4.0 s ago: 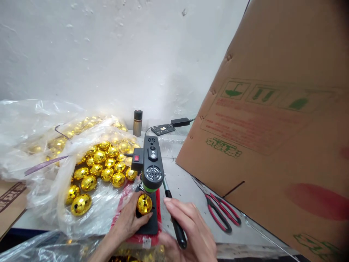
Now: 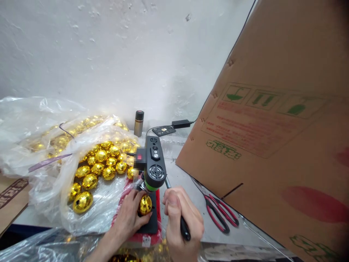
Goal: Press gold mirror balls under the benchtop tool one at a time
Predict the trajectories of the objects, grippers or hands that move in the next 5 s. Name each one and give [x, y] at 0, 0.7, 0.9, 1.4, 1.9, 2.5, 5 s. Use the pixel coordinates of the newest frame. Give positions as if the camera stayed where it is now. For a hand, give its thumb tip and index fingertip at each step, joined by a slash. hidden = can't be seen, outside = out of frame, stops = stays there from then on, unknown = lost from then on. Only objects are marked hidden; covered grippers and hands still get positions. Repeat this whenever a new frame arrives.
black-handled press lever: [178, 215] [170, 216] [169, 217] [169, 222] [177, 213] [171, 219] [177, 216]
gold mirror ball: [83, 202] [83, 202] [83, 202] [83, 202] [83, 202] [90, 198] hidden
gold mirror ball: [90, 181] [90, 181] [90, 181] [90, 181] [90, 181] [90, 181] [128, 211]
left hand: [147, 209]/[146, 194] [149, 211]/[147, 199] [148, 212]/[147, 199] [147, 210]/[148, 196] [148, 214]/[147, 196] [92, 201]/[93, 188] [124, 207]/[125, 199]
right hand: [172, 195]/[165, 214] [171, 214]/[158, 229] [170, 214]/[156, 229] [169, 217]/[157, 228] [171, 200]/[162, 219] [166, 208]/[160, 227] unknown

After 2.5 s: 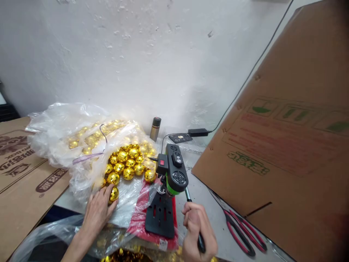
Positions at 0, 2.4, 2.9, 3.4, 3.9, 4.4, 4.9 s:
black-handled press lever: [195, 224] [201, 222] [201, 222] [201, 222] [201, 217] [193, 219] [192, 222]
gold mirror ball: [113, 179] [145, 212] [156, 205] [160, 209] stops
left hand: [113, 197]/[113, 186] [143, 207]/[142, 201] [158, 210]/[153, 195] [160, 215]/[161, 198] [163, 217]/[162, 203] stops

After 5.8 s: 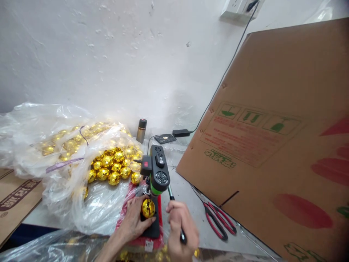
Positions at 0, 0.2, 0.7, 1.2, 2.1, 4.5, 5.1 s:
black-handled press lever: [177, 220] [182, 212] [176, 221] [183, 209] [182, 214] hidden hidden
gold mirror ball: [148, 208] [144, 222] hidden hidden hidden hidden hidden
gold mirror ball: [114, 178] [114, 178] [116, 178] [139, 204] [143, 208] [151, 209] hidden
gold mirror ball: [103, 174] [103, 174] [103, 174] [103, 174] [103, 174] [103, 174] [95, 184]
left hand: [151, 218]/[149, 200] [147, 235]/[141, 207] [120, 176]/[115, 173] [141, 202]/[138, 195] [144, 214]/[141, 200] [152, 222]/[151, 201] [96, 196]/[107, 181]
right hand: [172, 209]/[165, 220] [176, 198]/[170, 213] [173, 210]/[166, 225] [177, 193]/[173, 212] [177, 199]/[171, 214] unknown

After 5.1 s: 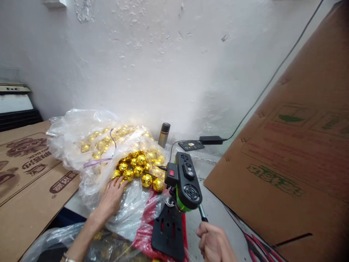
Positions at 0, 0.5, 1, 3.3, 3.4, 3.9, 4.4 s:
black-handled press lever: hidden [223, 244] [222, 247] hidden [198, 244] [217, 249] [213, 253]
gold mirror ball: [119, 184] [152, 209] [171, 218] [171, 221] [171, 221] [160, 246] hidden
left hand: [119, 195]/[129, 182] [149, 200]/[150, 199] [169, 221]/[164, 206] [170, 233]/[172, 214] [170, 233]/[172, 213] [145, 188]/[146, 186] [152, 179]/[148, 180]

